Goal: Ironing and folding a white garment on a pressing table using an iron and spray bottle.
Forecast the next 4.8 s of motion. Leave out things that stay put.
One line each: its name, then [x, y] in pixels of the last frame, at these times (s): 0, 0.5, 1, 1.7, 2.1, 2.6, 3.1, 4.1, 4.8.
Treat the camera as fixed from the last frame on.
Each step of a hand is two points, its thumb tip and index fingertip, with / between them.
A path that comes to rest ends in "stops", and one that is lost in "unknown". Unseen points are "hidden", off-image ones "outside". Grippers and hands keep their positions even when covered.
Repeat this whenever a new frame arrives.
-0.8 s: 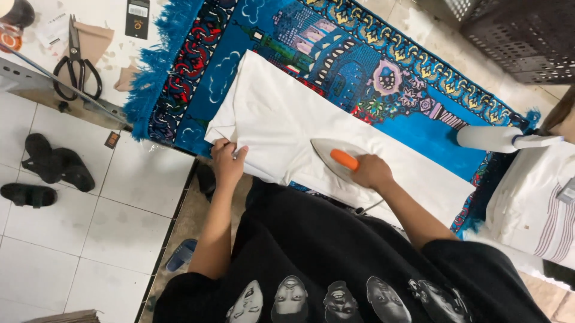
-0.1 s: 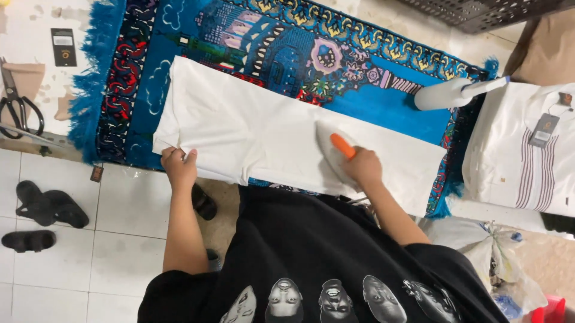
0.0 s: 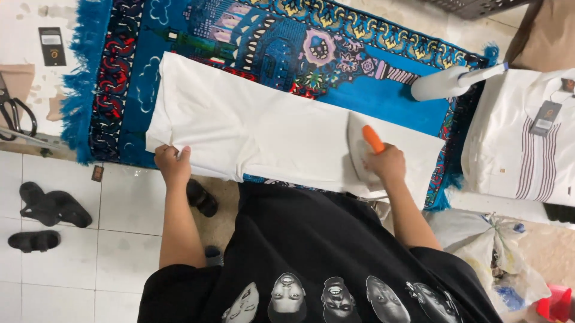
iron with orange handle: [366, 149] [451, 207] [517, 223] [496, 214] [487, 217] stops
plain white garment: [287, 133] [287, 133] [275, 133] [302, 140] [294, 141] [283, 142] [271, 140] [299, 148] [307, 146]
left hand: [189, 148]/[181, 154] [188, 144]/[176, 150] [194, 162]/[174, 160] [193, 166]/[189, 175] [217, 189]/[210, 184] [234, 153]/[237, 144] [210, 144]/[216, 142] [250, 171]/[244, 157] [195, 129]/[197, 131]
right hand: [373, 157]/[376, 152] [455, 211]/[460, 213] [507, 225]/[518, 228] [456, 202]/[483, 216] [368, 195]/[366, 200] [219, 209]/[238, 196] [237, 168]/[226, 180] [351, 187]/[355, 172] [385, 189]/[389, 186]

